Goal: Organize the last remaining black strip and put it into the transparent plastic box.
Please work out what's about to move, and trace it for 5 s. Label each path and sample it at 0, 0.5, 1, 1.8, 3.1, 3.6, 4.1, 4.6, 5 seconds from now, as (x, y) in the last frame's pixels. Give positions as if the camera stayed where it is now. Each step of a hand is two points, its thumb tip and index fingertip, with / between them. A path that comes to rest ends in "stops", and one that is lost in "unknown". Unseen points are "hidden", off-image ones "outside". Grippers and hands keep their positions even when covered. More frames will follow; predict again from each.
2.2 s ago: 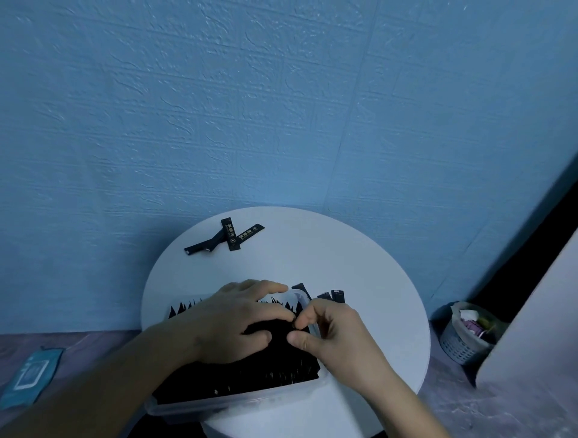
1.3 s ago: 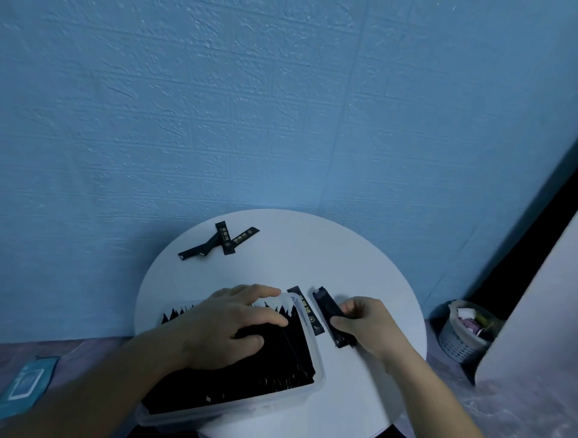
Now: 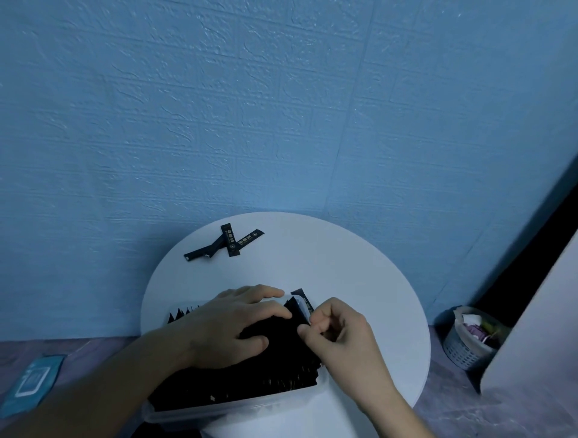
transparent plastic box of black strips: (235, 363) (236, 363) (235, 363) (235, 364) (236, 361) (239, 361) (243, 352) (222, 348) (203, 343)
black strip sachets: (301, 321) (313, 322) (305, 331) hidden hidden hidden hidden hidden hidden
black strip sachet: (304, 301) (304, 301) (304, 301) (313, 310) hidden hidden hidden hidden hidden
left hand: (266, 339)/(293, 316) (281, 336)/(305, 311) (276, 334)/(292, 322) (280, 331)/(302, 319) (241, 323)/(262, 306) (228, 322)/(247, 288) (240, 320)/(252, 291) (233, 327)/(242, 284) (217, 320)/(224, 276)
right hand: (301, 331)/(313, 332) (315, 329)/(324, 329) (305, 337)/(314, 335) (319, 321)/(327, 318) (315, 328)/(307, 335) (302, 323)/(298, 308) (308, 304)/(304, 296) (280, 283)/(275, 281) (239, 226)/(227, 233)

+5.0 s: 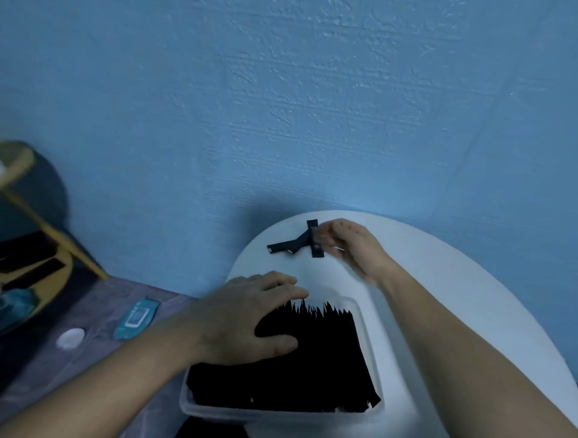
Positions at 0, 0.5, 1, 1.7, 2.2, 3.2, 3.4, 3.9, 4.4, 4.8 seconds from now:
transparent plastic box of black strips: (280, 361) (282, 363) (283, 365) (326, 385) (334, 394) (330, 401) stops
black strip sachet: (315, 238) (320, 250) (385, 310) (500, 425) (471, 416) (451, 374) (453, 368) (446, 400) (424, 399) hidden
black strip sachet: (285, 246) (285, 246) (355, 299) (468, 406) (482, 426) outside outside outside outside outside
black strip sachet: (302, 241) (304, 246) (369, 299) (470, 412) stops
black strip sachet: (341, 243) (341, 243) (394, 279) (533, 372) outside outside stops
right hand: (330, 227)/(317, 233) (302, 204)/(281, 225) (376, 249)/(343, 269) (486, 332)/(437, 352) (464, 328)/(427, 343) (449, 378)/(463, 370) (454, 374)/(462, 363) (441, 396)/(454, 380) (426, 385)/(431, 396) (437, 398)/(441, 398)

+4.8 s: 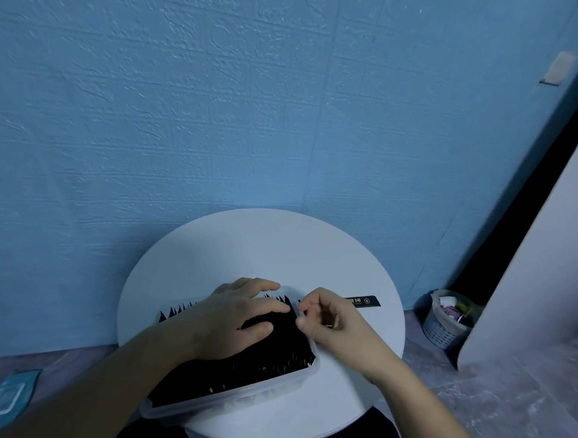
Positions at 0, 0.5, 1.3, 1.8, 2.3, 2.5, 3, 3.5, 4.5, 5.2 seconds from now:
black strip sachet: (314, 326) (314, 324) (290, 314) (282, 321) (294, 325) hidden hidden hidden hidden hidden
black strip sachet: (321, 320) (321, 320) (321, 320) (321, 320) (321, 320) (321, 320) (316, 324) (320, 318) (280, 311) (283, 322)
left hand: (270, 324)/(290, 306) (263, 324)/(282, 304) (254, 326)/(275, 309) (253, 325)/(272, 306) (262, 322)/(283, 304) (263, 323)/(285, 306) (264, 325)/(286, 311) (254, 317)/(276, 303) (243, 320)/(265, 309) (243, 318)/(263, 310)
right hand: (300, 318)/(303, 317) (309, 323)/(325, 316) (289, 313)/(293, 298) (283, 312)/(291, 319) (286, 319)/(289, 326) (318, 297)/(316, 303) (323, 328)/(308, 323) (318, 321)/(312, 321) (290, 316)/(293, 308) (277, 324)/(288, 331)

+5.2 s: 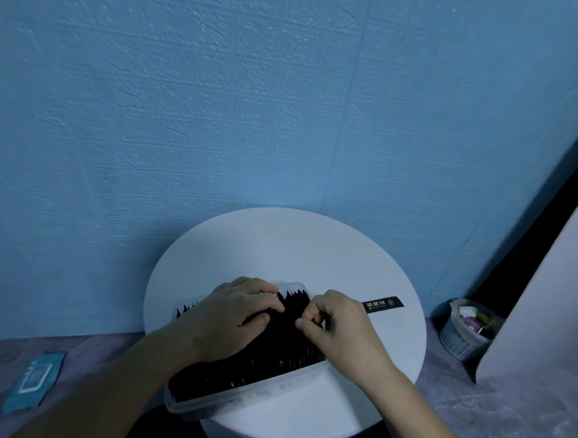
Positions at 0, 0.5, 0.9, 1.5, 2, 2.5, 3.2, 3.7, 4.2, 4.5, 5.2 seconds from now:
black strip sachet: (381, 305) (381, 305) (400, 303) (361, 303) (309, 303) (289, 297) (289, 307) hidden hidden hidden hidden
left hand: (265, 314)/(284, 307) (280, 312)/(300, 306) (283, 309)/(301, 304) (276, 310)/(298, 306) (267, 315)/(292, 307) (260, 316)/(285, 310) (260, 316)/(286, 309) (258, 316)/(284, 307) (256, 316)/(282, 307) (257, 317)/(282, 308) (257, 348)/(263, 301)
right hand: (299, 322)/(309, 329) (365, 313)/(348, 297) (375, 324)/(356, 316) (379, 330)/(342, 286) (310, 300)/(306, 289) (303, 295)/(300, 290) (293, 311)/(293, 308) (290, 307)/(299, 315) (297, 322)/(293, 312) (296, 320)/(296, 307) (299, 326)/(295, 314)

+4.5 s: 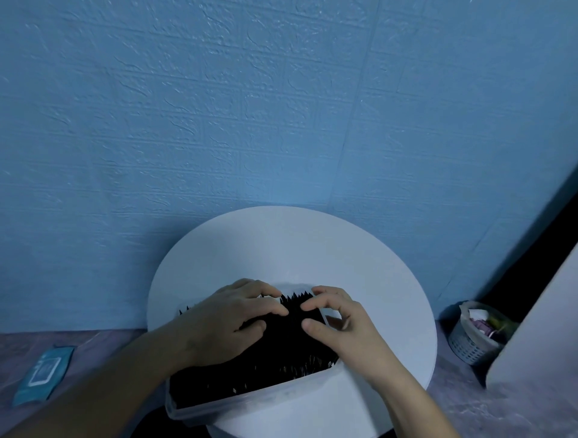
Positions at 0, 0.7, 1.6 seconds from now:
transparent plastic box of black strips: (253, 354) (255, 355) (264, 338)
left hand: (262, 321)/(287, 312) (261, 354)/(268, 305) (254, 323)/(265, 283)

